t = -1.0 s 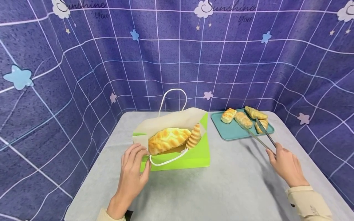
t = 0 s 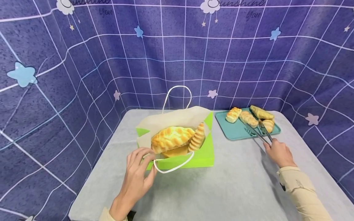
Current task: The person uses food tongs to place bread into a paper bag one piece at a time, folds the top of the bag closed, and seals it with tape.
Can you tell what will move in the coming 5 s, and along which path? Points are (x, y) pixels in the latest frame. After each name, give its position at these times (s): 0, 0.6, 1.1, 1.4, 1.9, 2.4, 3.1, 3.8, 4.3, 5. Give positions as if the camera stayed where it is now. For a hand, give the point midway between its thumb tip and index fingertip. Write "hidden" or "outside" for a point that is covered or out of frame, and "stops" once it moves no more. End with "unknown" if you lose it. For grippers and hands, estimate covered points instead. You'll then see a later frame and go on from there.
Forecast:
metal food tongs: (261, 133) (260, 132) (260, 134) (263, 133) (263, 129) (254, 130) (221, 140) (215, 145) (248, 130) (278, 136)
pale oblong twisted bread: (249, 119) (249, 119) (247, 121) (248, 118) (243, 107) (225, 101) (181, 118) (176, 144) stops
right hand: (264, 145) (262, 144) (264, 146) (267, 146) (266, 143) (260, 146) (229, 152) (224, 156) (253, 145) (280, 147)

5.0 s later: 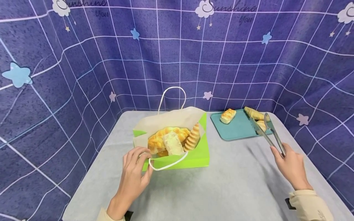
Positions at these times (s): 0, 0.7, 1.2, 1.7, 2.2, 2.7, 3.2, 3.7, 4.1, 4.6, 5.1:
metal food tongs: (270, 135) (270, 139) (269, 137) (267, 137) (266, 137) (270, 135) (264, 136) (265, 135) (270, 134) (269, 130) (255, 126)
plump striped croissant roll: (261, 126) (261, 126) (261, 126) (261, 126) (260, 125) (260, 128) (260, 128) (260, 127) (262, 122) (257, 108) (237, 94)
right hand: (272, 146) (271, 150) (269, 148) (267, 148) (267, 148) (270, 147) (263, 147) (264, 147) (268, 146) (269, 142) (257, 140)

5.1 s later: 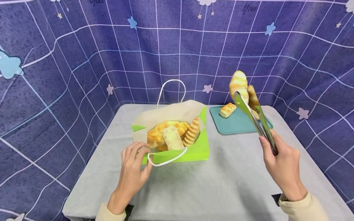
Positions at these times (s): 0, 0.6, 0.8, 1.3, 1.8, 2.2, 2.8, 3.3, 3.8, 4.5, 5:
metal food tongs: (258, 121) (218, 137) (212, 141) (234, 134) (262, 131) (271, 133) (274, 130) (264, 126) stops
plump striped croissant roll: (240, 88) (187, 109) (182, 117) (187, 136) stops
right hand: (259, 135) (226, 151) (219, 155) (238, 148) (265, 145) (274, 144) (277, 141) (267, 135) (266, 132) (267, 137) (267, 132)

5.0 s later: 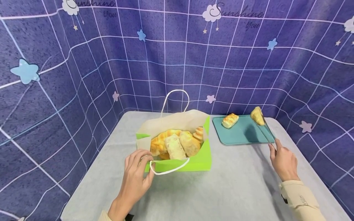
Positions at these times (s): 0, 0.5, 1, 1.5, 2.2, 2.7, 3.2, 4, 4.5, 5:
metal food tongs: (266, 134) (264, 134) (244, 140) (216, 148) (210, 145) (207, 146) (206, 142) (244, 130) (235, 130) (231, 127)
long tapered croissant: (258, 116) (249, 107) (217, 108) (185, 125) (169, 146) stops
right hand: (269, 143) (263, 142) (248, 149) (226, 157) (219, 158) (216, 158) (210, 148) (245, 140) (236, 139) (230, 136)

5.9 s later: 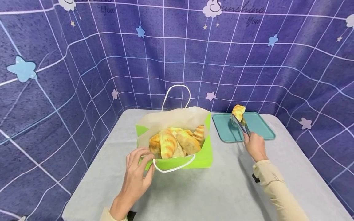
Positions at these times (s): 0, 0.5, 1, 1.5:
metal food tongs: (242, 126) (245, 125) (225, 134) (229, 135)
small golden-topped bread: (238, 113) (230, 101) (198, 106) (184, 128)
right hand: (243, 137) (248, 140) (231, 147) (236, 150)

